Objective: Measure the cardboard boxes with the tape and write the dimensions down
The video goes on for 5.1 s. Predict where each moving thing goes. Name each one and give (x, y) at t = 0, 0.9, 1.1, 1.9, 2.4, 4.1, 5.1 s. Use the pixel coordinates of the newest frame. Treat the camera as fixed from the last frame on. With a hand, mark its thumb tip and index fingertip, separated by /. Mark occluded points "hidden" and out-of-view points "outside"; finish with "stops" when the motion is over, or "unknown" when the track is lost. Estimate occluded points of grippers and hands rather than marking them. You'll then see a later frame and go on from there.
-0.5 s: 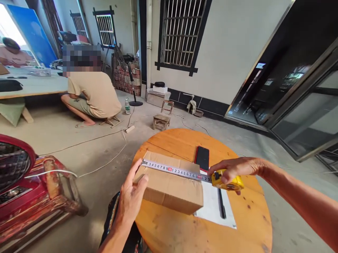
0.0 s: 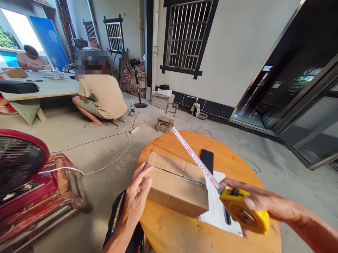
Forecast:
brown cardboard box: (176, 185) (178, 179) (177, 179) (170, 183) (165, 180) (168, 168) (168, 168)
yellow tape measure: (245, 210) (198, 235) (199, 238) (220, 207) (200, 219) hidden (162, 160)
left hand: (149, 178)/(150, 167) (158, 190)/(155, 172) (158, 190)/(155, 172) (145, 187)/(140, 173) (148, 195)/(147, 177) (141, 195)/(146, 190) (150, 182)/(153, 170)
right hand: (243, 204)/(218, 195) (198, 202)/(185, 225) (198, 205)/(187, 223) (221, 195)/(213, 181) (196, 190)/(187, 195) unknown

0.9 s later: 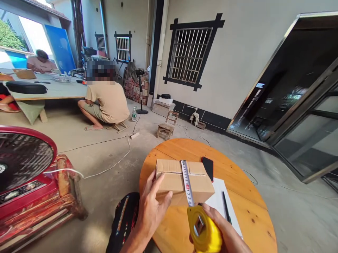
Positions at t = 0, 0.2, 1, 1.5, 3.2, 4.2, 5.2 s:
brown cardboard box: (183, 181) (183, 181) (176, 185) (171, 182) (173, 171) stops
yellow tape measure: (204, 229) (205, 231) (222, 206) (205, 215) hidden (168, 164) (168, 164)
black pen: (226, 207) (226, 207) (226, 207) (226, 207) (226, 207) (226, 207) (314, 233)
left hand: (166, 190)/(163, 174) (166, 190)/(164, 174) (155, 187)/(149, 174) (157, 195)/(155, 178) (155, 192)/(158, 188) (157, 183)/(161, 171) (221, 233)/(227, 234)
right hand: (204, 199)/(192, 221) (204, 202)/(194, 219) (223, 193)/(215, 183) (202, 189)/(193, 195) unknown

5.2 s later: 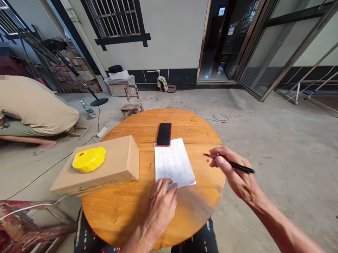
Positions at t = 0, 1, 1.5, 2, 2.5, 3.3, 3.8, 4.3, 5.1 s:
black pen: (230, 164) (201, 173) (200, 174) (199, 175) (202, 174) stops
left hand: (172, 192)/(179, 188) (181, 186)/(184, 187) (181, 186)/(182, 190) (180, 187)/(182, 191) (181, 185)/(184, 180) (180, 185)/(182, 190) (180, 185)/(182, 188) (181, 185)/(185, 178) (181, 185)/(185, 180)
right hand: (216, 157)/(208, 154) (189, 171)/(188, 176) stops

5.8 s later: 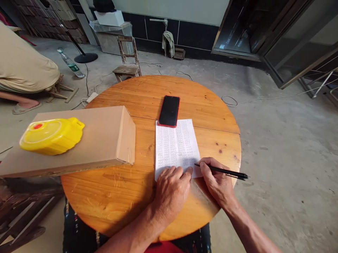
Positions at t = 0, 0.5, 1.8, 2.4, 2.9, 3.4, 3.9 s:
black pen: (222, 171) (220, 171) (221, 170) (228, 169) (222, 167) (196, 148) (181, 141)
left hand: (185, 177)/(192, 169) (186, 176)/(191, 169) (186, 176)/(192, 169) (186, 175)/(192, 170) (185, 177)/(191, 171) (179, 189)/(184, 184) (173, 188)/(179, 191)
right hand: (202, 163)/(198, 166) (202, 163)/(198, 167) (203, 163)/(200, 168) (208, 160)/(205, 164) (212, 156)/(207, 150) (193, 148)/(184, 136) (216, 163)/(206, 154)

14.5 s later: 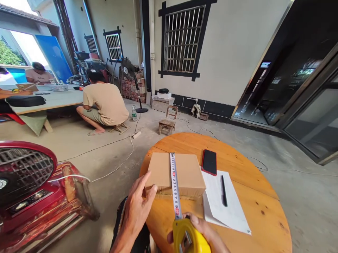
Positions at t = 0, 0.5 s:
yellow tape measure: (204, 241) (195, 250)

